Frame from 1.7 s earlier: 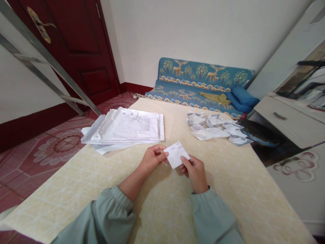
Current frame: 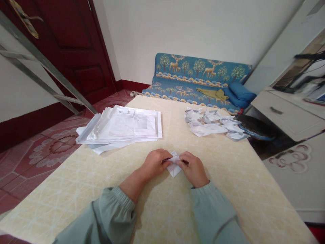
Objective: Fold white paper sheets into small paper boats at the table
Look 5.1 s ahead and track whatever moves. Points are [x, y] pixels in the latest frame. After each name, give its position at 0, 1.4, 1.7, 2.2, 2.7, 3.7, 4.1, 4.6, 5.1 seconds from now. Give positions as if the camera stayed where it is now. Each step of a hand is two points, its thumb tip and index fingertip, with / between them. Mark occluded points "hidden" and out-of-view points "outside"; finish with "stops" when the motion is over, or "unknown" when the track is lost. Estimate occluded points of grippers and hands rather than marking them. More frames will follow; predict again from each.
left hand: [172, 162]/[174, 161] [171, 154]/[169, 158] [171, 155]/[168, 157] [171, 155]/[168, 156] [170, 156]/[171, 153] [173, 157]/[174, 154] [173, 157]/[174, 154] [171, 157]/[173, 151] [172, 154]/[172, 152]
right hand: [178, 161]/[178, 165] [179, 155]/[181, 160] [180, 155]/[181, 160] [180, 155]/[181, 159] [179, 155]/[181, 160] [185, 161]/[187, 162] [191, 158]/[190, 157] [175, 160]/[180, 160] [177, 154]/[181, 157]

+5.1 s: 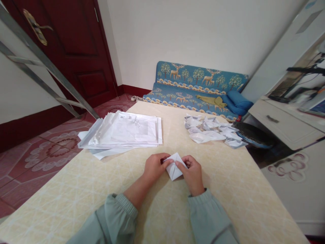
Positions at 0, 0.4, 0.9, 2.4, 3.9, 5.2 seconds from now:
small folded white paper: [175, 166] [175, 166] [178, 164] [171, 169] [172, 173] [179, 167]
left hand: [172, 161]/[171, 159] [174, 160]/[171, 161] [173, 158]/[169, 161] [173, 159]/[171, 160] [174, 160]/[171, 166] [168, 154]/[169, 162]
right hand: [177, 161]/[181, 164] [177, 162]/[176, 162] [180, 161]/[179, 161] [174, 164]/[173, 166] [175, 162]/[174, 167] [184, 160]/[181, 163]

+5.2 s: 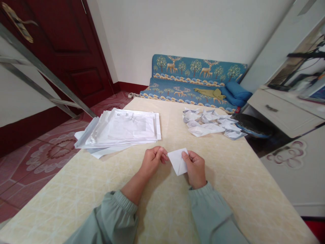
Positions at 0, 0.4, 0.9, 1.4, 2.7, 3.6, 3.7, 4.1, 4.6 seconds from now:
small folded white paper: [178, 161] [180, 149] [173, 150] [172, 153] [171, 154] stops
left hand: [166, 149]/[168, 157] [174, 160]/[174, 153] [171, 155]/[174, 150] [165, 154]/[171, 152] [168, 153]/[166, 157] stops
right hand: [183, 154]/[181, 158] [185, 152]/[187, 152] [178, 154]/[181, 156] [180, 157]/[178, 148] [176, 154]/[177, 158] stops

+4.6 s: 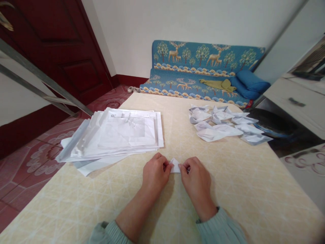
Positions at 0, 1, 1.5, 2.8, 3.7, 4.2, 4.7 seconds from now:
small folded white paper: [175, 166] [174, 167] [180, 165] [186, 163] [187, 166] stops
left hand: [170, 164]/[168, 169] [171, 167]/[168, 162] [179, 162]/[181, 162] [180, 161]/[185, 165] [187, 166]/[186, 161] [185, 164]/[186, 165] [183, 164]/[184, 168]
right hand: [183, 165]/[185, 170] [181, 166]/[183, 167] [189, 166]/[190, 166] [196, 166]/[191, 162] [196, 167]/[191, 162] [194, 167]/[190, 163] [193, 168]/[188, 165]

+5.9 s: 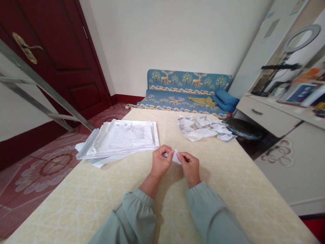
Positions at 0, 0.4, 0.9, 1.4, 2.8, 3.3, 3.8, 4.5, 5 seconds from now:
small folded white paper: [175, 157] [179, 160] [180, 158] [174, 160] [175, 153] [179, 150] [181, 148] [171, 161] [173, 160]
left hand: [174, 151]/[173, 156] [178, 155]/[175, 154] [176, 153]/[175, 155] [168, 147]/[167, 158] [175, 150]/[171, 161] [178, 153]/[173, 164] [179, 154]/[172, 162] [168, 148]/[166, 156] [170, 148]/[168, 159]
right hand: [179, 154]/[176, 156] [182, 154]/[181, 156] [184, 154]/[183, 156] [180, 155]/[180, 159] [181, 153]/[180, 156] [185, 151]/[184, 154] [188, 151]/[186, 153] [178, 156]/[179, 161] [180, 155]/[180, 159]

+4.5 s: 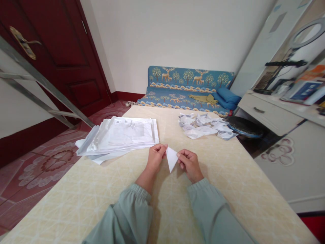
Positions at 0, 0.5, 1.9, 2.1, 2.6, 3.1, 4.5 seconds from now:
small folded white paper: [171, 158] [173, 157] [181, 154] [180, 154] [178, 153] [170, 156] [178, 162]
left hand: [168, 145]/[166, 153] [169, 145]/[167, 156] [179, 153]/[179, 145] [179, 152]/[179, 146] [176, 151]/[179, 145] [173, 153]/[175, 150] [185, 174]/[183, 157]
right hand: [178, 154]/[179, 158] [179, 152]/[180, 157] [184, 149]/[182, 155] [184, 149]/[182, 156] [184, 149]/[181, 157] [177, 151]/[176, 156] [181, 156]/[182, 154]

